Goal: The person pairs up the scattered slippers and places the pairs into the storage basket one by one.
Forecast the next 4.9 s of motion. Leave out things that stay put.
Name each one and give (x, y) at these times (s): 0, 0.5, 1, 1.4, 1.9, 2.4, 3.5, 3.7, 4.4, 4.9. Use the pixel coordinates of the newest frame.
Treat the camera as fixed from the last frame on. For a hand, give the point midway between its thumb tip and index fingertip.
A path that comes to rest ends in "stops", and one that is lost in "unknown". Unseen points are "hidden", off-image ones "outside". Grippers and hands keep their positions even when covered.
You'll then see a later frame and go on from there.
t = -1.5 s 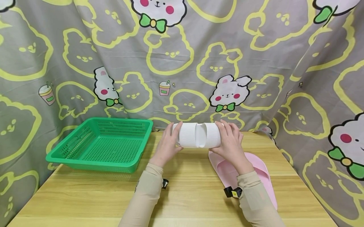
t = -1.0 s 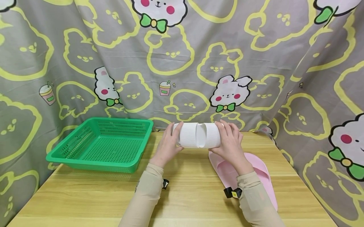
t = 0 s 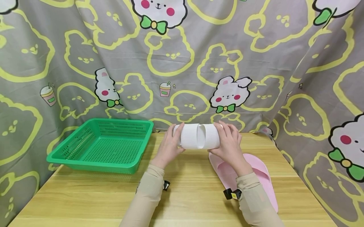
right hand: (212, 139) (213, 138) (214, 138) (214, 138) (216, 137) (217, 136) stops

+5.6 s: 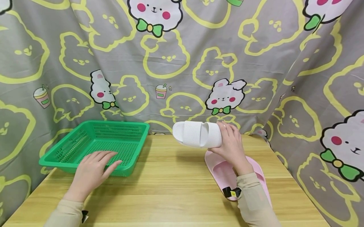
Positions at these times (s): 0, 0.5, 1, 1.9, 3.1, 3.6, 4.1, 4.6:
stacked pair of white slippers: (204, 134) (203, 134) (203, 135) (202, 135) (200, 134) (196, 131) (190, 128) (181, 125)
left hand: (118, 159) (103, 158) (95, 155) (96, 158) unknown
right hand: (214, 137) (213, 137) (213, 138) (212, 138) (211, 137) (206, 134) (200, 131) (192, 128)

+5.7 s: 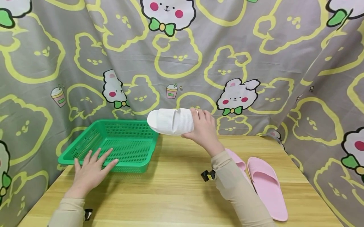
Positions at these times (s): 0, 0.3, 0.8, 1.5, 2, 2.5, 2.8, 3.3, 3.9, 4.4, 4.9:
stacked pair of white slippers: (176, 122) (172, 121) (168, 120) (160, 116) (152, 115) (147, 114) (145, 115) (139, 117) (134, 120) (131, 124) (128, 127)
right hand: (187, 123) (183, 121) (177, 120) (171, 115) (162, 114) (156, 112) (154, 112) (148, 114) (142, 117) (138, 120) (136, 123)

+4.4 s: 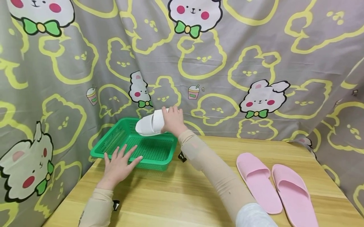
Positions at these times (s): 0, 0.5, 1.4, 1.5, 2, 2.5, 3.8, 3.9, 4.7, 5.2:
stacked pair of white slippers: (155, 123) (152, 126) (150, 129) (150, 129) (147, 126) (145, 126) (146, 133) stops
right hand: (161, 120) (158, 123) (155, 125) (156, 126) (154, 123) (151, 122) (150, 129) (151, 130) (151, 133) (150, 133)

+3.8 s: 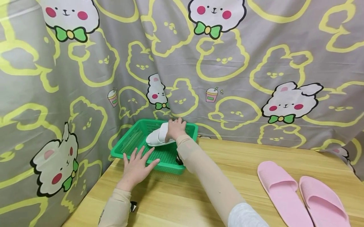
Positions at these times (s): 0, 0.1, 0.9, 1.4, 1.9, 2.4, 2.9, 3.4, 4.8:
stacked pair of white slippers: (163, 136) (163, 135) (162, 137) (162, 137) (162, 137) (162, 139) (166, 142) stops
right hand: (167, 131) (167, 132) (167, 135) (167, 135) (167, 135) (167, 130) (169, 126) (175, 121) (180, 122)

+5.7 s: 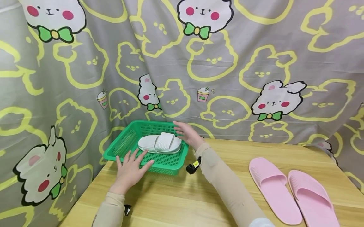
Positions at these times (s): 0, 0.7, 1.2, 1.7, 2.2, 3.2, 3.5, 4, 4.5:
right hand: (174, 123) (177, 128) (183, 131) (192, 134) (205, 138) (239, 145) (247, 148) (263, 152) (276, 159)

